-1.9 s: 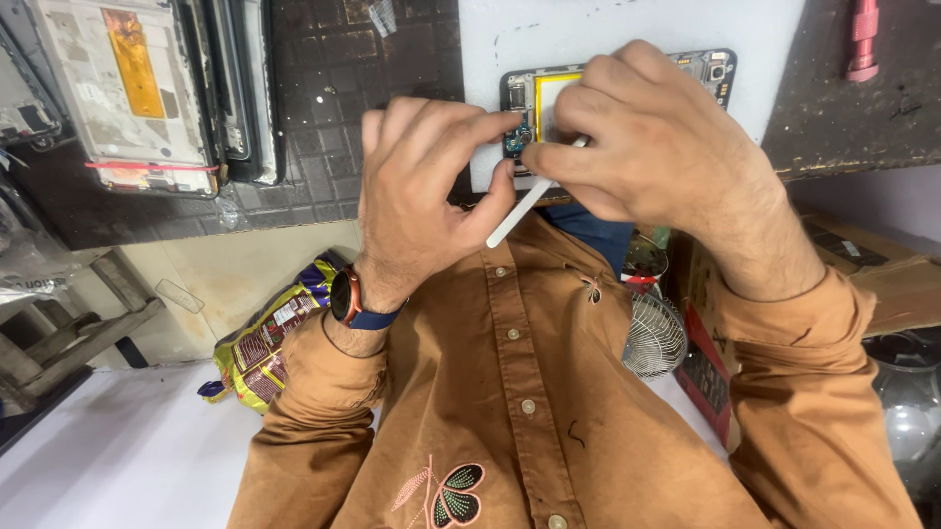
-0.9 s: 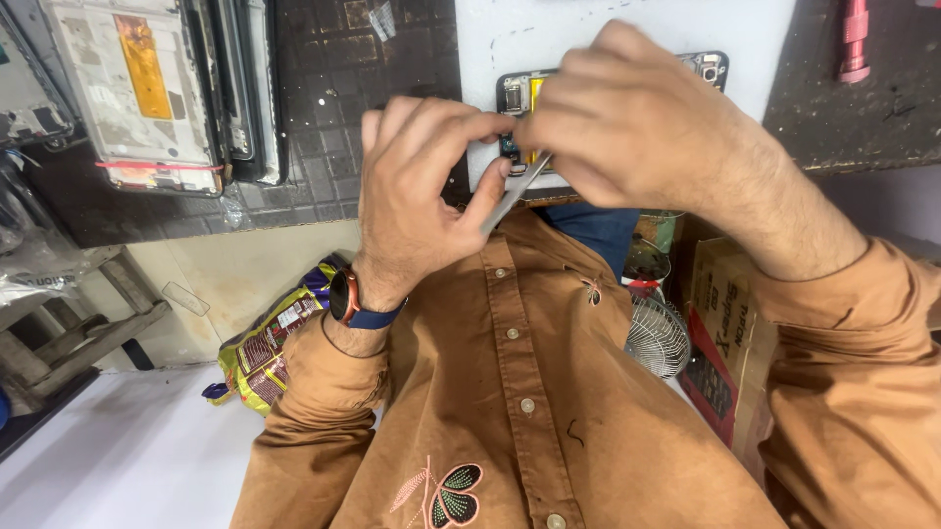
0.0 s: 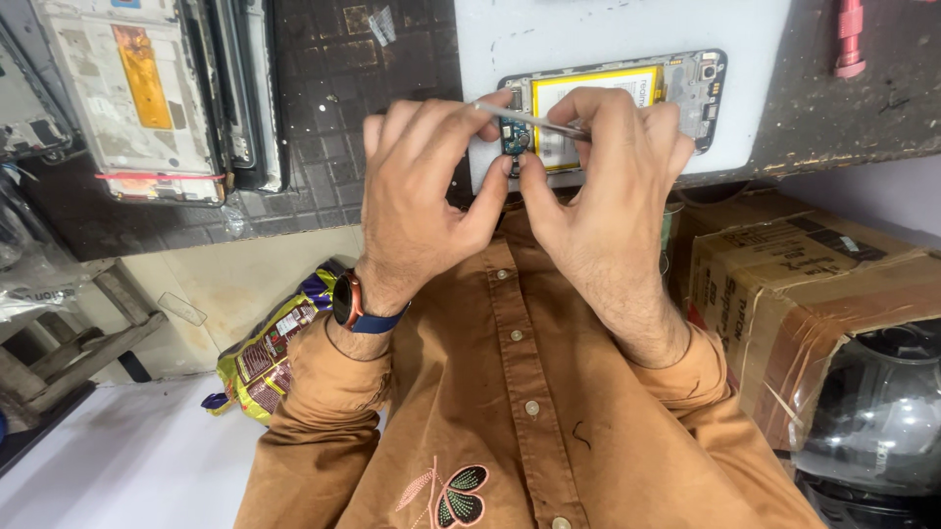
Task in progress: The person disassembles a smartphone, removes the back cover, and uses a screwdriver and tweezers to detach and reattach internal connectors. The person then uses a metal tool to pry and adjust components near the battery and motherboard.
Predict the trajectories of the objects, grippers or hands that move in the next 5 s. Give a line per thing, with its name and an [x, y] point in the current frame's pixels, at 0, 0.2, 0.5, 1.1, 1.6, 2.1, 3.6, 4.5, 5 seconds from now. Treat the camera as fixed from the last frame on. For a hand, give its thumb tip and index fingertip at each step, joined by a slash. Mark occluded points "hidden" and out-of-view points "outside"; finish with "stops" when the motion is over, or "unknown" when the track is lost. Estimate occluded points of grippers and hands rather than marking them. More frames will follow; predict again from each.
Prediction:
metal tweezers: [541, 123] [530, 119] [493, 163] [505, 205] [535, 178] [533, 184] [528, 190] [524, 198] [516, 197]
left hand: [501, 162]/[499, 104] [501, 164]/[497, 102] [493, 164]/[503, 91] [495, 159]/[501, 89] [492, 173]/[503, 96] [510, 180]/[509, 112] [493, 205]/[480, 157] [517, 212]/[497, 163] [511, 212]/[497, 149]
right hand: [531, 158]/[562, 127] [530, 158]/[557, 123] [520, 167]/[529, 149] [525, 169]/[538, 163] [521, 167]/[562, 152] [540, 160]/[559, 148] [541, 163]/[551, 154] [535, 161]/[538, 137] [539, 172]/[529, 138]

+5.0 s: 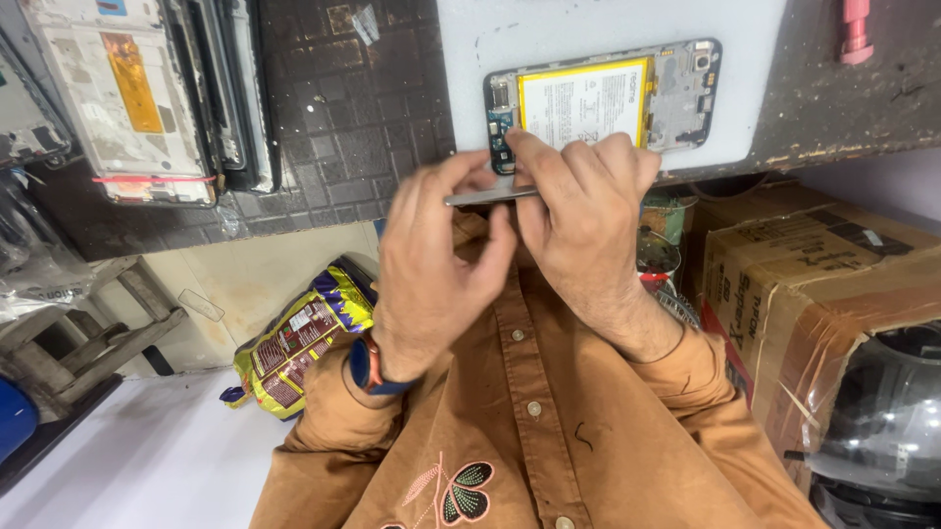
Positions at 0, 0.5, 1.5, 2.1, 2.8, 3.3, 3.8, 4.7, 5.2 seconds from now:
metal tweezers: [503, 195] [534, 223] [639, 106] [623, 122] [617, 128] [617, 129] [618, 125] [628, 170] [626, 172]
left hand: [497, 211]/[478, 149] [502, 168]/[492, 125] [522, 165]/[495, 125] [521, 164]/[505, 131] [520, 163]/[502, 129] [518, 164]/[502, 131] [518, 167]/[503, 128] [488, 181]/[507, 127] [507, 155]/[503, 127]
right hand: [526, 170]/[514, 135] [532, 180]/[534, 160] [577, 111]/[595, 102] [562, 123]/[578, 112] [560, 127]/[570, 123] [558, 128]/[570, 128] [556, 127]/[568, 126] [566, 171]/[581, 158] [552, 164]/[565, 159]

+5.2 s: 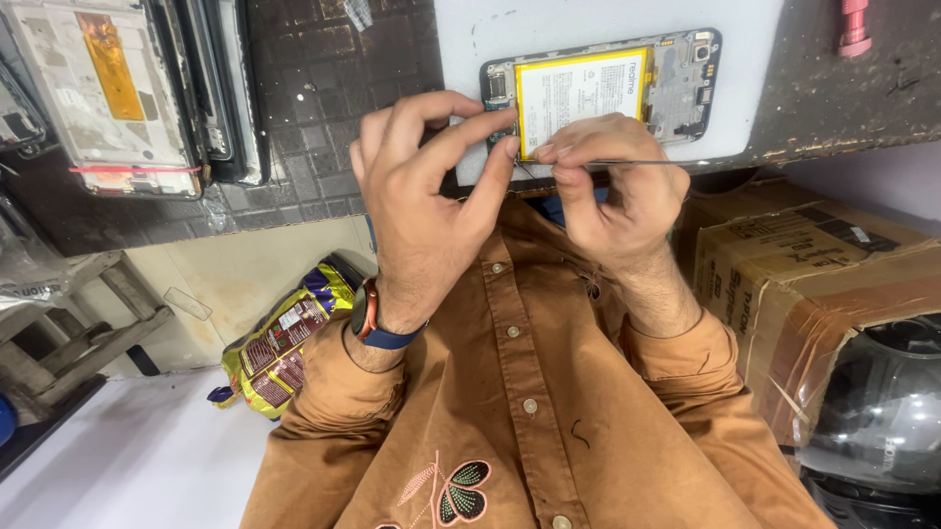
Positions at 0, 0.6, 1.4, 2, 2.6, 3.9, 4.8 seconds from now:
metal tweezers: [629, 163] [622, 163] [661, 139] [662, 141] [661, 146] hidden [584, 190]
left hand: [509, 145]/[505, 116] [513, 141]/[504, 121] [490, 176]/[507, 141] [534, 245]/[515, 132] [520, 204]/[495, 154] [518, 202]/[499, 142] [519, 199]/[516, 153]
right hand: [555, 154]/[568, 150] [558, 156]/[574, 150] [600, 159]/[617, 134] [603, 156]/[614, 130] [601, 164]/[616, 142] [695, 154]/[703, 145] [558, 179]/[575, 174]

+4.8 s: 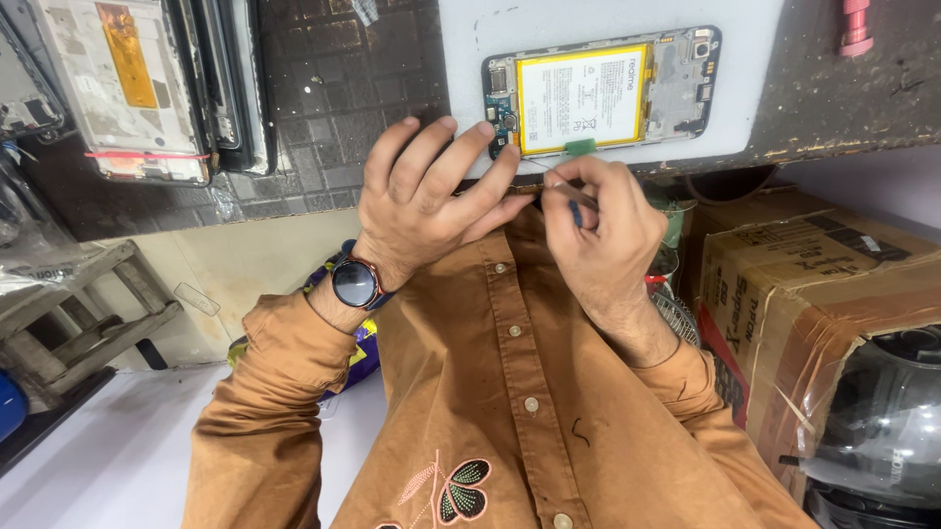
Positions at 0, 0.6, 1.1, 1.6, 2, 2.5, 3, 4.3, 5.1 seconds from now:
metal tweezers: [579, 188] [583, 180] [608, 170] [645, 165] [719, 184] [687, 188] [703, 230] [600, 149] [666, 181]
thin black antenna cable: [540, 166] [547, 161] [559, 158] [579, 151] [587, 159] [588, 162] [560, 161] [550, 158] [549, 156]
left hand: [515, 196]/[512, 150] [511, 198]/[517, 167] [518, 188]/[517, 164] [523, 191]/[537, 159] [522, 193]/[538, 162] [521, 200]/[544, 154] [520, 204]/[518, 143] [516, 191]/[515, 164] [511, 181]/[509, 160]
right hand: [554, 177]/[570, 172] [559, 163]/[583, 162] [579, 161]/[605, 157] [605, 150]/[631, 148] [682, 174]/[685, 156] [635, 183]/[651, 174] [626, 195]/[644, 184] [569, 157]/[592, 159] [606, 175]/[631, 158]

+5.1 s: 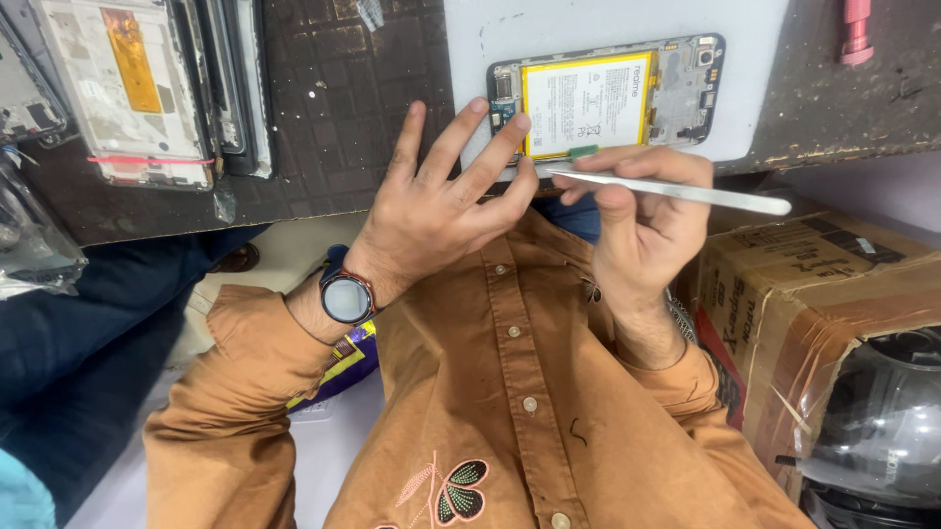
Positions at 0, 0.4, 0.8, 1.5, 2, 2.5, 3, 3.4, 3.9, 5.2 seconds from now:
metal tweezers: [669, 190] [646, 171] [642, 183] [648, 186] [656, 184] [662, 185] [666, 182] [667, 185] [722, 229] [632, 170]
thin black antenna cable: [553, 162] [548, 159] [554, 160] [555, 157] [556, 158] [563, 156] [561, 157] [565, 157] [579, 167] [583, 169]
left hand: [514, 185]/[513, 165] [513, 187]/[512, 166] [517, 188]/[515, 166] [519, 192]/[518, 164] [520, 193]/[518, 166] [519, 201]/[534, 163] [516, 193]/[532, 162] [520, 200]/[543, 165] stops
right hand: [610, 183]/[634, 166] [582, 161]/[621, 148] [579, 170]/[618, 158] [582, 174]/[623, 160] [594, 173]/[632, 161] [599, 171]/[637, 158] [601, 165]/[641, 155] [602, 168]/[641, 158] [654, 191]/[682, 191] [598, 175]/[614, 175]

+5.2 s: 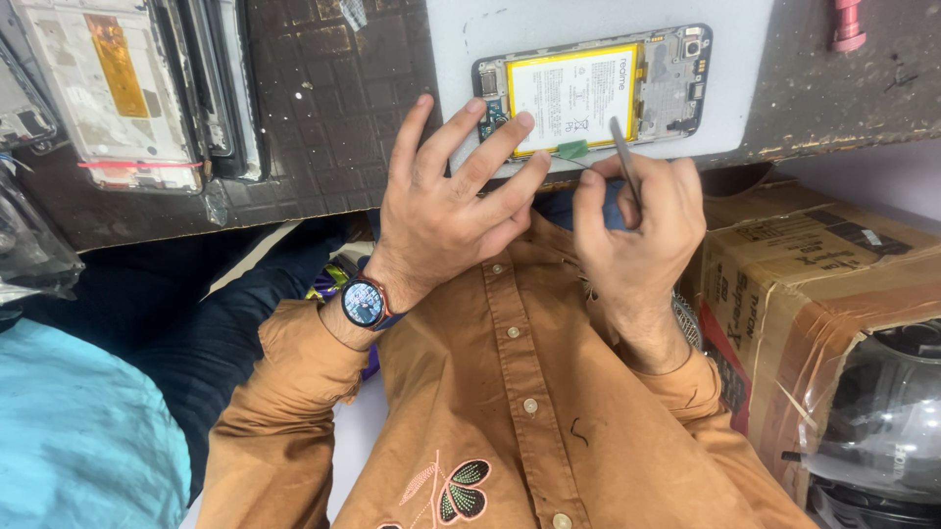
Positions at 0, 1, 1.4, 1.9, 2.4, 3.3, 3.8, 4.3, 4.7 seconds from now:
metal tweezers: [626, 165] [762, 200] [677, 185] [673, 180] [685, 180] [677, 183] [675, 187] [661, 188] [661, 188]
thin black antenna cable: [578, 165] [618, 153] [621, 146] [621, 143] stops
right hand: [593, 170]/[608, 170] [702, 198]/[711, 179] [630, 179]/[666, 165] [622, 164]/[661, 156] [638, 174]/[672, 159] [625, 168]/[659, 160] [620, 164]/[657, 161] [613, 172]/[650, 165] [613, 165]/[646, 164]

